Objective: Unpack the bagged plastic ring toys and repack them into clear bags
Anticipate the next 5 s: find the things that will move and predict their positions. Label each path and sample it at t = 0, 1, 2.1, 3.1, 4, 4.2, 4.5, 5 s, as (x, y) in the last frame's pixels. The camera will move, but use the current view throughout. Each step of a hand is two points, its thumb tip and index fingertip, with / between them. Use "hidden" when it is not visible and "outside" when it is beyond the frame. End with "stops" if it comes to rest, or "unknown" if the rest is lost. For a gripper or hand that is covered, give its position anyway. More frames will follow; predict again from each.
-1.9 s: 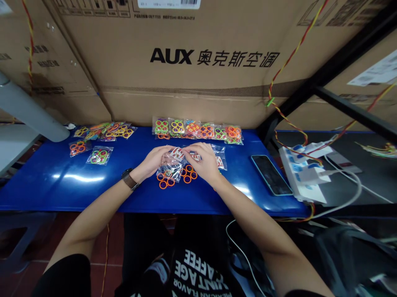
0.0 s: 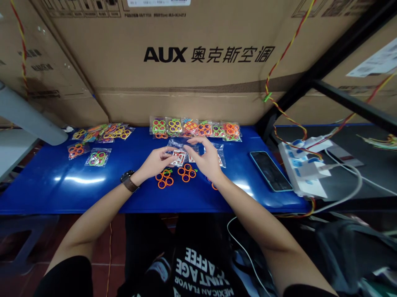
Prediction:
clear bag with printed card: (176, 155) (164, 154) stops
clear bag with printed card: (220, 155) (220, 155) (220, 155) (179, 149) (184, 163) stops
orange plastic ring toy: (215, 186) (215, 186) (219, 181) (221, 179) (192, 144) (191, 146) (191, 145) (188, 149)
left hand: (178, 158)/(179, 151) (159, 153)/(149, 140) (208, 148)/(205, 143) (180, 128)/(176, 129) (184, 145)/(181, 148) (179, 144)/(177, 147) (177, 144)/(177, 147) (179, 143)/(179, 148)
right hand: (187, 146)/(188, 143) (220, 173)/(215, 170) (224, 177)/(224, 177) (226, 175)/(227, 170) (202, 146)/(199, 147) (201, 147)/(198, 148) (200, 146)/(198, 147) (197, 148)/(195, 149)

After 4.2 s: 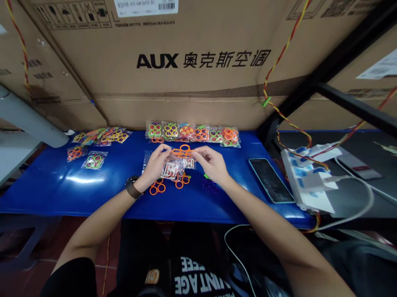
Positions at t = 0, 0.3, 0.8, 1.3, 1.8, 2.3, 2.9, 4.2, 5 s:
clear bag with printed card: (188, 163) (188, 163) (188, 163) (188, 163) (188, 163) (188, 163) (188, 163) (178, 153) (176, 168)
clear bag with printed card: (172, 167) (171, 168) (173, 168) (179, 170) (187, 159) (186, 160) (209, 155) (219, 161) (219, 161)
orange plastic ring toy: (181, 180) (181, 180) (181, 180) (181, 180) (181, 180) (181, 180) (181, 180) (178, 185) (180, 163)
orange plastic ring toy: (182, 152) (182, 151) (179, 155) (180, 156) (188, 152) (185, 155) (208, 155) (220, 168) hidden
left hand: (171, 149)/(169, 153) (169, 149)/(169, 152) (171, 149)/(171, 154) (177, 152)/(176, 153) (184, 160)/(179, 154) (182, 156)/(180, 153) (174, 149)/(173, 151) (171, 143)/(169, 143) (173, 149)/(173, 150)
right hand: (192, 153)/(190, 154) (191, 153)/(191, 153) (189, 155)/(187, 155) (188, 155)/(186, 157) (196, 149)/(194, 151) (195, 151)/(190, 154) (212, 145)/(210, 151) (179, 185)/(183, 181) (192, 165)/(187, 165)

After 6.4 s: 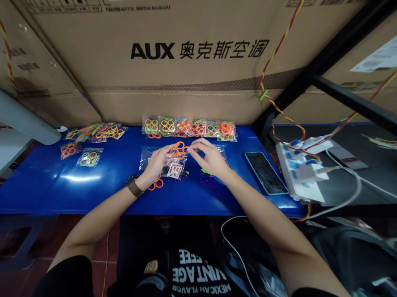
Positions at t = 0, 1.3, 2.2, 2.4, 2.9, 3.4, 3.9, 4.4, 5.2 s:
clear bag with printed card: (146, 157) (146, 157) (146, 157) (146, 157) (146, 157) (146, 157) (146, 157) (148, 155) (128, 157)
clear bag with printed card: (176, 167) (185, 154) (181, 154) (183, 151) (186, 155) (184, 159) stops
orange plastic ring toy: (179, 150) (189, 140) (182, 150) (181, 149) (186, 152) (183, 162) stops
left hand: (171, 146)/(177, 145) (185, 158)/(183, 153) (180, 151)/(179, 148) (178, 149)/(178, 148) (182, 154)/(182, 157) (159, 138)/(158, 142) (142, 151)/(148, 146) (144, 152)/(148, 149) (149, 143)/(149, 145)
right hand: (190, 151)/(188, 153) (197, 140)/(196, 144) (190, 150)/(188, 153) (191, 147)/(188, 149) (190, 149)/(191, 151) (185, 152)/(185, 145) (178, 180)/(175, 173) (178, 173)/(174, 168) (154, 182)/(157, 177)

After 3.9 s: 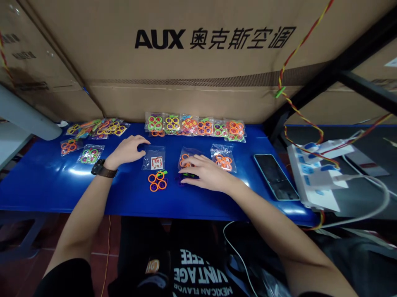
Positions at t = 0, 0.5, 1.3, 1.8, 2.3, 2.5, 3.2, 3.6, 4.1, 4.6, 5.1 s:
clear bag with printed card: (154, 158) (154, 160) (139, 160) (144, 162) (144, 167) (144, 168) (145, 170) (145, 172) (157, 157) (164, 153) (156, 155)
orange plastic ring toy: (157, 181) (157, 181) (156, 185) (161, 151) (169, 141) (167, 143) (164, 148) (162, 154) (173, 140) (177, 140) (168, 149)
left hand: (144, 149)/(150, 144) (146, 151)/(151, 147) (152, 141)/(151, 143) (158, 138)/(162, 142) (159, 138)/(158, 145) (159, 140)/(159, 144) (160, 143)/(157, 146) (161, 145)/(159, 148) (168, 150)/(166, 144) (170, 151)/(169, 148) (167, 145)/(167, 144)
right hand: (182, 182)/(179, 174) (182, 175)/(178, 169) (156, 183)/(159, 178) (172, 153)/(171, 152) (181, 144)/(179, 141) (179, 145)/(177, 143) (177, 147)/(175, 147) (172, 151)/(170, 150) (182, 139)/(180, 143) (186, 138)/(183, 144) (178, 150)/(176, 151)

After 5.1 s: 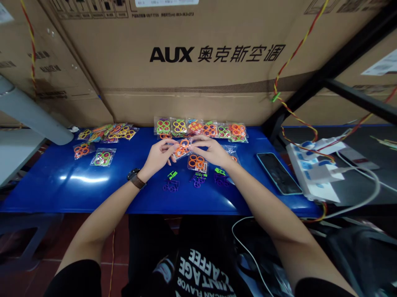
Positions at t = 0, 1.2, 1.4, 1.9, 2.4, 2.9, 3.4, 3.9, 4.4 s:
clear bag with printed card: (181, 149) (175, 157) (163, 159) stops
clear bag with printed card: (232, 154) (232, 154) (232, 154) (234, 159) (189, 156) (190, 156) (194, 154) stops
orange plastic ring toy: (182, 148) hidden hidden (167, 162) stops
orange plastic ring toy: (234, 158) (234, 158) (234, 158) (235, 161) (189, 158) (191, 159) (195, 156) stops
purple plastic ring toy: (221, 180) (221, 180) (221, 180) (246, 179) (226, 174) (198, 145) (198, 142) (195, 144) (195, 146)
left hand: (179, 145)/(178, 145) (175, 160)/(170, 159) (206, 153)/(202, 151) (227, 150)/(226, 150) (190, 142)/(186, 141) (188, 142)/(190, 145) (190, 141)/(195, 143) (191, 141)/(198, 143) (191, 141)/(199, 144)
right hand: (190, 149)/(187, 151) (228, 175)/(228, 174) (230, 180)/(231, 178) (254, 180)/(252, 178) (236, 176)/(234, 166) (202, 147)/(198, 143) (206, 143)/(202, 140) (205, 143)/(200, 143) (203, 146)/(196, 143)

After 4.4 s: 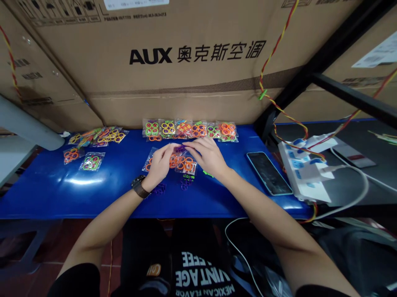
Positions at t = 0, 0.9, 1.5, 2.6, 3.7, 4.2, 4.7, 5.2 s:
clear bag with printed card: (177, 158) (175, 162) (176, 163) (183, 150) (177, 144) (176, 144) stops
orange plastic ring toy: (177, 161) (176, 164) (177, 164) (182, 151) (175, 144) stops
purple plastic ring toy: (180, 148) (181, 150) (180, 150) (192, 140) (187, 137) (186, 139) (186, 143) (185, 144)
left hand: (173, 144)/(182, 147) (173, 145)/(182, 147) (174, 146)/(183, 146) (180, 148)/(178, 149) (172, 142)/(164, 143) (168, 140)/(165, 144) stops
right hand: (186, 149)/(180, 146) (184, 154)/(179, 149) (182, 155)/(177, 150) (198, 134)/(192, 133) (193, 138)/(193, 137) (192, 140)/(192, 139) stops

